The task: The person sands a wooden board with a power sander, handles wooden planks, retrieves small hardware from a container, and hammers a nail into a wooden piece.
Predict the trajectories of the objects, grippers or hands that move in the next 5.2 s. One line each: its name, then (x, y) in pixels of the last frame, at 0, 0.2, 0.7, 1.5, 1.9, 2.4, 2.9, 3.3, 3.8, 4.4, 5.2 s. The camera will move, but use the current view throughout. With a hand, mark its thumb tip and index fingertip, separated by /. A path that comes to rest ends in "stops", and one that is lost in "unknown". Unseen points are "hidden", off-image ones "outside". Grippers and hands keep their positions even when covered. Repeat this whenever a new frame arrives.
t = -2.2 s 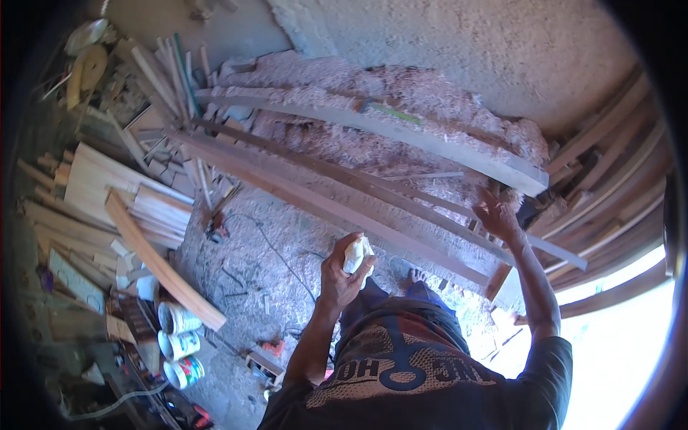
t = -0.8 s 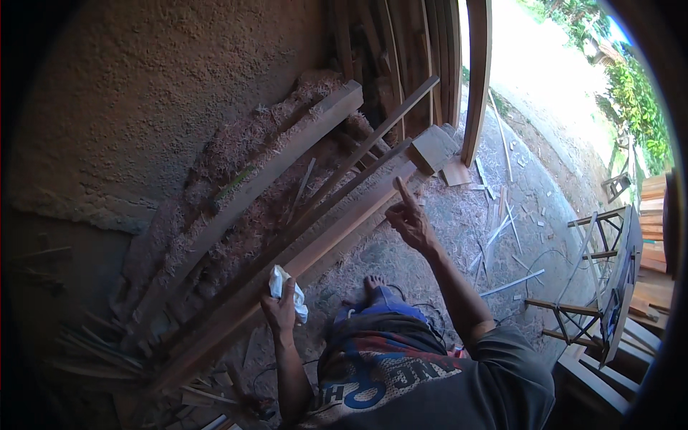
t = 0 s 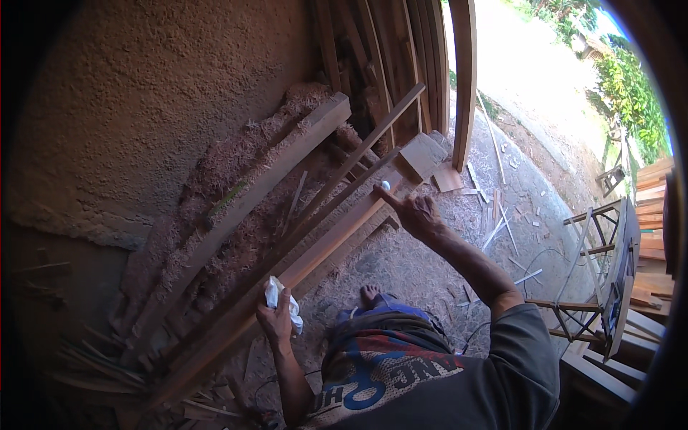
white plastic glue bag: (283, 302) (284, 301) (283, 302) (284, 304) (273, 324) (266, 332) (255, 347) (250, 362) (247, 376) (252, 385) (229, 398)
left hand: (288, 289)/(273, 283) (289, 289)/(274, 284) (288, 290)/(271, 286) (291, 293)/(272, 284) (278, 315)/(262, 301) (270, 325)/(254, 311) (258, 340)/(242, 326) (253, 357)/(238, 342) (251, 372)/(238, 359) (253, 378)/(238, 367) (231, 395)/(221, 383)
right hand: (405, 205)/(382, 184) (420, 191)/(400, 166) (386, 233)/(376, 202) (367, 237)/(353, 214) (350, 264)/(338, 234) (358, 243)/(346, 217) (313, 285)/(307, 251) (329, 267)/(324, 237) (283, 311)/(276, 282) (295, 299)/(287, 270) (251, 350)/(233, 328)

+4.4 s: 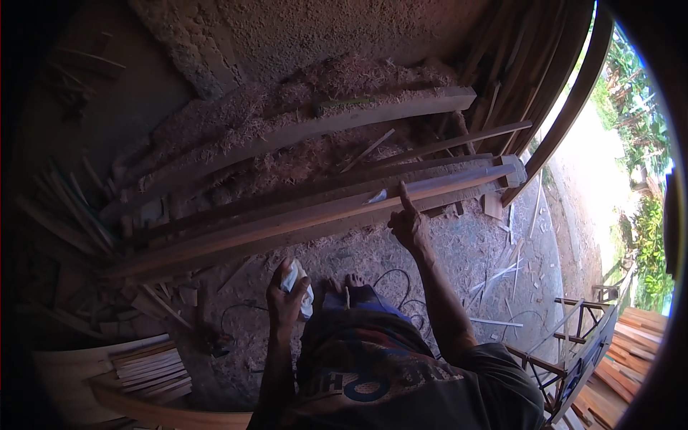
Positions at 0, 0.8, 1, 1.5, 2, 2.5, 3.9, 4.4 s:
white plastic glue bag: (298, 286) (248, 295) (232, 298) (220, 306) (218, 306) (212, 303) (156, 310) (152, 316)
left hand: (307, 277)/(290, 259) (256, 292)/(245, 273) (239, 294)/(229, 274) (225, 303)/(218, 284) (222, 303)/(214, 285) (216, 299)/(210, 283) (159, 309)/(156, 291) (154, 314)/(151, 298)
right hand: (394, 214)/(403, 183) (313, 247)/(314, 212) (329, 233)/(340, 201) (287, 241)/(293, 214) (267, 262)/(265, 228) (261, 255)/(263, 223) (183, 268)/(190, 238) (196, 267)/(201, 239)

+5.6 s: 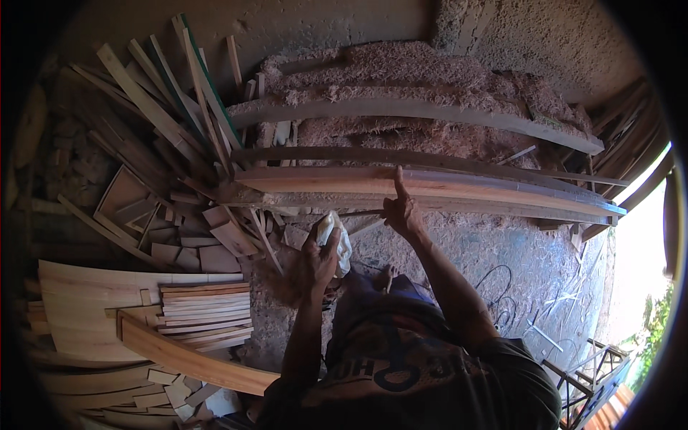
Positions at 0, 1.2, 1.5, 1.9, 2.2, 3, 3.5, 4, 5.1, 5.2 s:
white plastic glue bag: (335, 240) (320, 246) (318, 258) (305, 256) (299, 260) (276, 236) (275, 228) (284, 235) (276, 252) (275, 252)
left hand: (336, 230)/(332, 219) (323, 243)/(315, 226) (320, 250)/(315, 243) (309, 245)/(304, 236) (302, 250)/(300, 243) (275, 225)/(270, 213) (274, 223)/(268, 208) (287, 228)/(275, 214) (278, 244)/(271, 236) (276, 245)/(268, 237)
right hand: (387, 200)/(400, 169) (351, 224)/(348, 191) (370, 203)/(382, 169) (372, 207)/(381, 173) (364, 198)/(371, 168) (300, 224)/(295, 195) (281, 240)/(280, 217) (308, 203)/(319, 172) (287, 200)/(295, 168) (280, 198)/(288, 166)

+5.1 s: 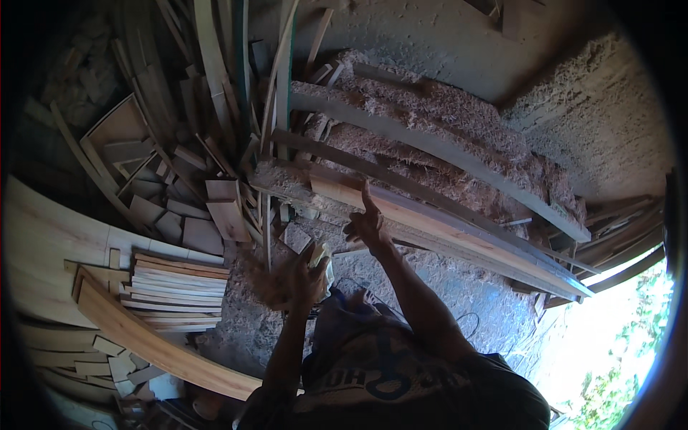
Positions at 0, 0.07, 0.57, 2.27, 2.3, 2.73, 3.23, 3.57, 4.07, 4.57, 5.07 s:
white plastic glue bag: (319, 267) (317, 266) (309, 270) (401, 285) (405, 285) (447, 293) (522, 308) (550, 330) (563, 364) (557, 394) outside
left hand: (326, 259)/(315, 247) (322, 259)/(311, 247) (313, 261)/(301, 249) (411, 275)/(407, 263) (416, 276)/(412, 265) (459, 290)/(453, 281) (522, 311)/(526, 304) (556, 327)/(556, 324) (566, 357)/(566, 358) (564, 376)/(561, 377) (562, 371)/(560, 371)
right hand: (356, 217)/(369, 186) (349, 213)/(363, 182) (349, 218)/(363, 181) (484, 274)/(500, 257) (490, 271)/(508, 257) (484, 275)/(496, 257) (520, 316)/(523, 312) (546, 337)/(551, 338) (563, 368)/(562, 370) (556, 397)/(553, 402) outside

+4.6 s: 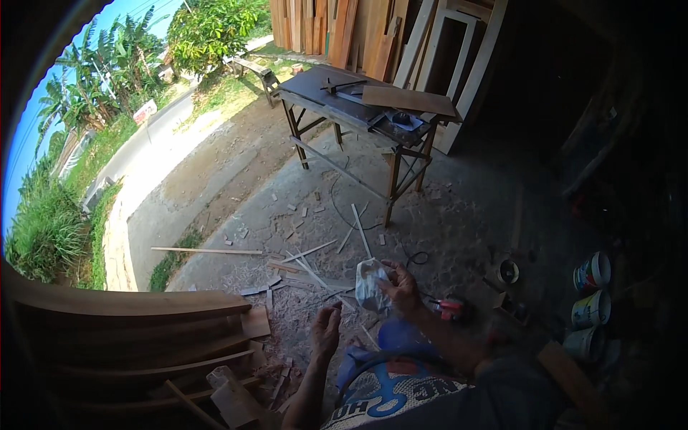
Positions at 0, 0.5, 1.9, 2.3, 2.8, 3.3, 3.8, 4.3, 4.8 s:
white plastic glue bag: (372, 285) (366, 120) hidden hidden hidden hidden hidden hidden hidden
long thin wooden strip: (202, 413) (202, 413) (202, 413) (202, 413) (202, 413) (202, 413) outside outside outside
left hand: (336, 312)/(338, 310) (308, 281)/(311, 281) (351, 285)/(351, 290) (336, 308)/(336, 309) (328, 395)/(326, 396) (346, 396)/(347, 394) (324, 410)/(327, 406) outside/(322, 429) outside
right hand: (380, 282)/(383, 263) (374, 119)/(373, 107) (322, 87)/(325, 77) (303, 234)/(286, 233) (229, 352)/(218, 362) (216, 406)/(215, 420) (210, 416)/(218, 423) (202, 429)/outside outside

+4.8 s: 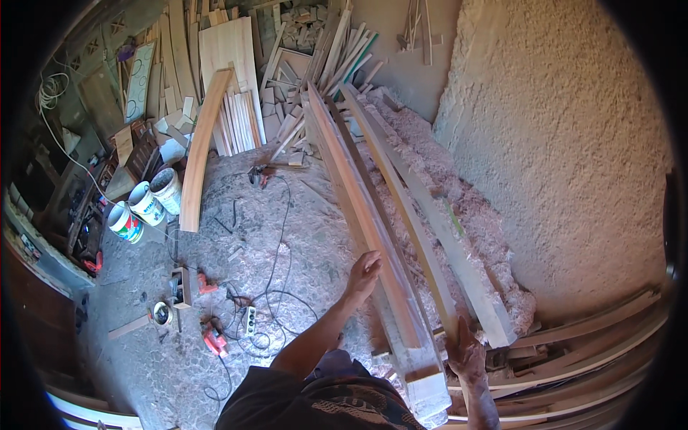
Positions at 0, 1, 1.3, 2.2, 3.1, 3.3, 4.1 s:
long thin wooden strip: (406, 210) (363, 169) (361, 171) (368, 198) (362, 188) (360, 186) (351, 207)
left hand: (380, 260)/(378, 254) (369, 204)/(363, 201) (374, 209)/(369, 205) (387, 219)/(369, 207) (386, 219)/(372, 205) (386, 219)/(370, 206) (364, 277)/(355, 275)
right hand: (450, 340)/(463, 319) (411, 263)/(421, 244) (410, 272)/(421, 252) (400, 276)/(412, 258) (396, 277)/(412, 255) (394, 276)/(413, 250) (381, 246)/(400, 215)

